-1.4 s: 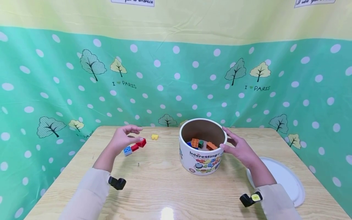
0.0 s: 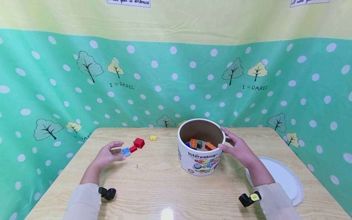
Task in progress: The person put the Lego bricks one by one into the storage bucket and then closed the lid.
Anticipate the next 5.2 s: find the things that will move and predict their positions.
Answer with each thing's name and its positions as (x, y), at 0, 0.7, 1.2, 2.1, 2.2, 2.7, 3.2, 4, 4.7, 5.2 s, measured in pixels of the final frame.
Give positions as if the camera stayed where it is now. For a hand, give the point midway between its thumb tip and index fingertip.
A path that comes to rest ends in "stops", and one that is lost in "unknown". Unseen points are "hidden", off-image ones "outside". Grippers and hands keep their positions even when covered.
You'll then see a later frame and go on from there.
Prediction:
light blue Lego brick: (126, 152) (126, 152) (126, 152) (128, 146) (128, 146) (134, 143) (142, 141) (161, 136) (185, 131) (195, 121)
left hand: (121, 151) (122, 153) (121, 153) (123, 148) (124, 147) (131, 146) (138, 143) (158, 139) (182, 131) (193, 121)

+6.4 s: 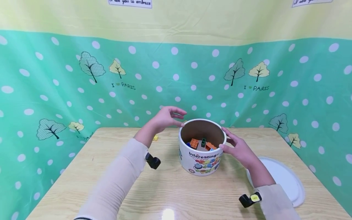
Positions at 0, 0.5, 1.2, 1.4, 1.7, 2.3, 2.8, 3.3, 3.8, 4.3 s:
left hand: (183, 120) (164, 124) (141, 136) (134, 139) (127, 144) (128, 149) (131, 150) stops

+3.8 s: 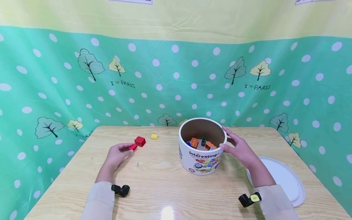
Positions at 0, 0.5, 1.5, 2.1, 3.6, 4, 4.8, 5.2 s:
small flat red Lego brick: (133, 147) (136, 146) (158, 142) (177, 130) (202, 118) hidden hidden hidden
left hand: (130, 148) (132, 148) (154, 145) (174, 131) (199, 117) (190, 116) (156, 123) (142, 128)

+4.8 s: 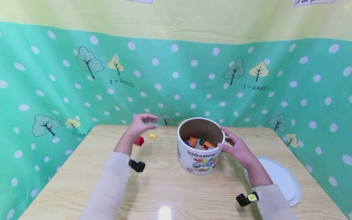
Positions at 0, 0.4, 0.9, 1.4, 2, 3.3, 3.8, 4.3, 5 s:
large red Lego brick: (139, 141) (139, 141) (139, 141) (139, 141) (139, 141) (143, 139) (151, 133) (165, 124) (185, 117)
left hand: (155, 122) (141, 127) (133, 133) (131, 139) (136, 141) (140, 140) (149, 134) (163, 124) (184, 118)

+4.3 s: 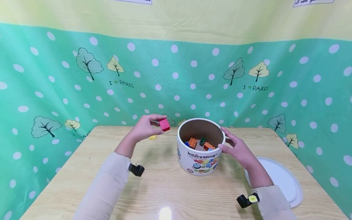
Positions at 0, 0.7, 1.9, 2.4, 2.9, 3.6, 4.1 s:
large red Lego brick: (164, 125) (185, 117) (202, 148) stops
left hand: (162, 125) (184, 119) (196, 116) (184, 119) (171, 121) (157, 129) (153, 138)

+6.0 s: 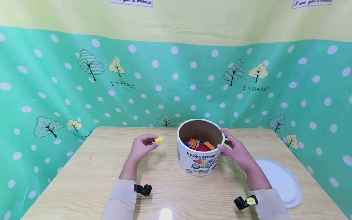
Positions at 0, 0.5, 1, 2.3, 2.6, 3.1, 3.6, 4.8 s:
yellow Lego brick: (158, 140) (165, 133) (180, 126) (213, 146) stops
left hand: (155, 142) (162, 136) (178, 128) (196, 118) (193, 121) (188, 123) (184, 130) (220, 182)
right hand: (218, 137) (218, 137) (218, 137) (218, 137) (218, 137) (224, 141) (238, 144) (280, 158)

